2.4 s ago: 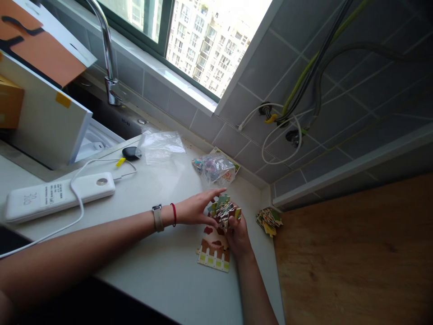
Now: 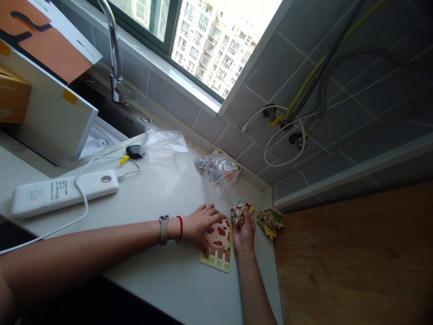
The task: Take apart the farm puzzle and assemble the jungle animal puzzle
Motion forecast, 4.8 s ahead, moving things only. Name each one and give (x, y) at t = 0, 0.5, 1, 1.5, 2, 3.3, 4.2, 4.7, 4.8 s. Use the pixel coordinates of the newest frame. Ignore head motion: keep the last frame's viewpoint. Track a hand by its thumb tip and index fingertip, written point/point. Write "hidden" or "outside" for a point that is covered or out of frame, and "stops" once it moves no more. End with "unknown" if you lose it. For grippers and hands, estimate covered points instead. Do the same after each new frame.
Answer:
stack of farm puzzle pieces: (240, 213) (243, 213) (241, 213) (241, 212) (242, 212) (235, 213) (227, 214) (233, 212) (237, 212)
brown cow puzzle section: (219, 235) (220, 236) (220, 237) (220, 236) (220, 239) (213, 199) stops
left hand: (207, 257)/(227, 220) (210, 236)/(229, 231) (211, 236)/(229, 229) (212, 240)/(228, 229) (215, 239)/(227, 228) (215, 196)/(211, 194) (220, 199)/(212, 196) (219, 195)/(211, 192) (219, 199)/(212, 195)
right hand: (245, 207)/(246, 206) (247, 207)/(248, 206) (245, 207)/(248, 207) (246, 207)/(247, 207) (249, 209)/(250, 207) (243, 208)/(240, 203) (236, 208)/(232, 203) (241, 207)/(239, 203) (246, 208)/(243, 204)

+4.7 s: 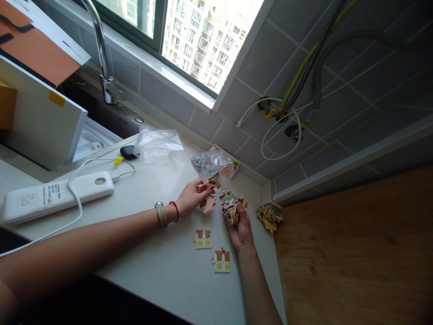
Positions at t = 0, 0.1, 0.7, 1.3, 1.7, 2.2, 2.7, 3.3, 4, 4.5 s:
stack of farm puzzle pieces: (231, 208) (235, 207) (229, 207) (220, 211) (223, 210) (220, 216) (241, 205) (239, 203) (241, 206) (242, 205)
brown cow puzzle section: (210, 196) (209, 197) (210, 209) (211, 199) hidden hidden hidden hidden hidden hidden
fence puzzle piece: (204, 239) (204, 239) (204, 239) (204, 239) (204, 239) (204, 239) (208, 236) (209, 244) (217, 255) (219, 213)
fence puzzle piece: (222, 261) (222, 261) (222, 261) (222, 261) (222, 261) (222, 261) (222, 261) (222, 261) (221, 267) (218, 214)
left hand: (216, 192)/(208, 189) (217, 195)/(209, 192) (217, 207)/(217, 203) (214, 186)/(213, 186) (212, 181)/(215, 182) (217, 192)/(225, 189) (202, 258)/(215, 230) (209, 249)/(206, 241) (217, 276)/(228, 250) (221, 215)/(215, 212)
right hand: (239, 203)/(237, 199) (244, 203)/(241, 199) (239, 204)/(235, 198) (227, 207)/(223, 199) (235, 206)/(229, 199) (231, 211)/(222, 199) (250, 201)/(247, 200) stops

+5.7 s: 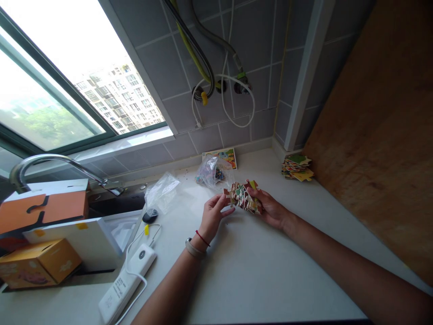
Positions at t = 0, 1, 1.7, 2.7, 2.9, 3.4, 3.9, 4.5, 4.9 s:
stack of farm puzzle pieces: (245, 198) (245, 196) (239, 211) (243, 220) (245, 220) (238, 212) (242, 217) (212, 211) (179, 190)
clear plastic bag: (162, 191) (162, 191) (191, 189) (214, 195) (218, 198) (227, 201) (239, 220) (209, 212) (177, 191)
left hand: (226, 195)/(229, 197) (187, 199)/(185, 197) (174, 190)/(173, 196) (245, 206)/(240, 221) (254, 219)/(248, 230) (238, 228)/(231, 229) (260, 246)/(260, 254) (183, 211)/(189, 217) (152, 183)/(160, 190)
right hand: (247, 189)/(242, 186) (248, 188)/(243, 185) (247, 208)/(229, 197) (238, 204)/(230, 194) (236, 208)/(228, 195) (239, 202)/(233, 204) (237, 203)/(231, 201) (231, 241)/(218, 238) (226, 220)/(229, 224)

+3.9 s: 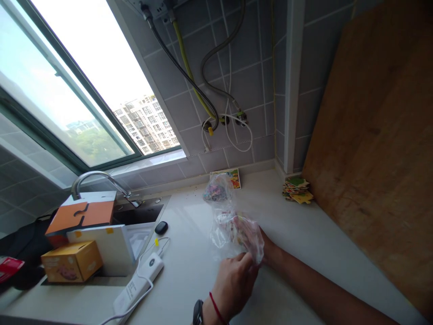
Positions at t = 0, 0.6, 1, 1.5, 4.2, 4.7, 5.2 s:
stack of farm puzzle pieces: (240, 235) (215, 226) (189, 204) (182, 215) stops
clear plastic bag: (237, 237) (210, 226) (186, 205) (182, 217) stops
left hand: (254, 264)/(254, 271) (187, 223)/(192, 229) (166, 198)/(172, 204) (203, 236)/(200, 226) (230, 229)/(234, 232) stops
right hand: (233, 220)/(230, 218) (225, 253)/(215, 250) (223, 235)/(228, 240) (222, 237)/(229, 242) unknown

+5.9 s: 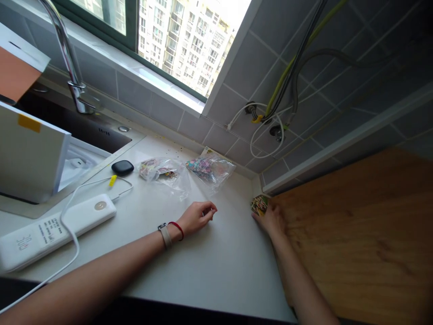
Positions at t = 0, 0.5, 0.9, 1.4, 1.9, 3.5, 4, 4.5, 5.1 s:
stack of farm puzzle pieces: (159, 171) (159, 171) (159, 171) (159, 171) (159, 171) (156, 171) (166, 146) (153, 139) (153, 139)
clear plastic bag: (164, 175) (164, 175) (164, 175) (164, 175) (164, 175) (157, 171) (163, 136) (154, 141) (154, 141)
stack of jungle puzzle pieces: (260, 205) (259, 205) (258, 206) (233, 216) stops
right hand: (257, 213)/(268, 202) (262, 213)/(263, 199) (258, 214)/(260, 198) (241, 230)/(231, 206) (237, 223)/(242, 204) (159, 178)/(166, 165) (172, 129)/(169, 127) (167, 145)/(166, 144) (222, 170)/(225, 172)

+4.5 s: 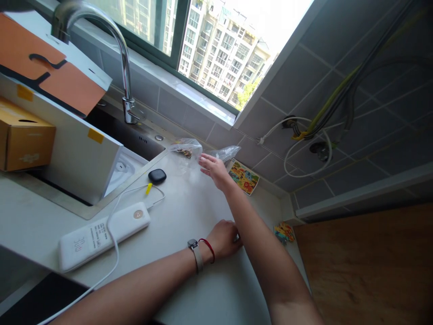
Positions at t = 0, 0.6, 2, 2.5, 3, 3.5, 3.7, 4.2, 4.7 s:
jungle animal picture card: (244, 178) (241, 177) hidden (259, 182) (259, 182) (259, 182) (261, 183) (263, 181) (280, 189)
left hand: (241, 239)/(244, 242) (242, 234)/(245, 237) (244, 228)/(244, 232) (243, 229)/(242, 232) (244, 229)/(242, 231) (232, 191)/(238, 183) (240, 184)/(241, 181) (247, 175)/(243, 172) (264, 238)/(263, 213)
right hand: (199, 158)/(199, 156) (249, 185)/(251, 187) unknown

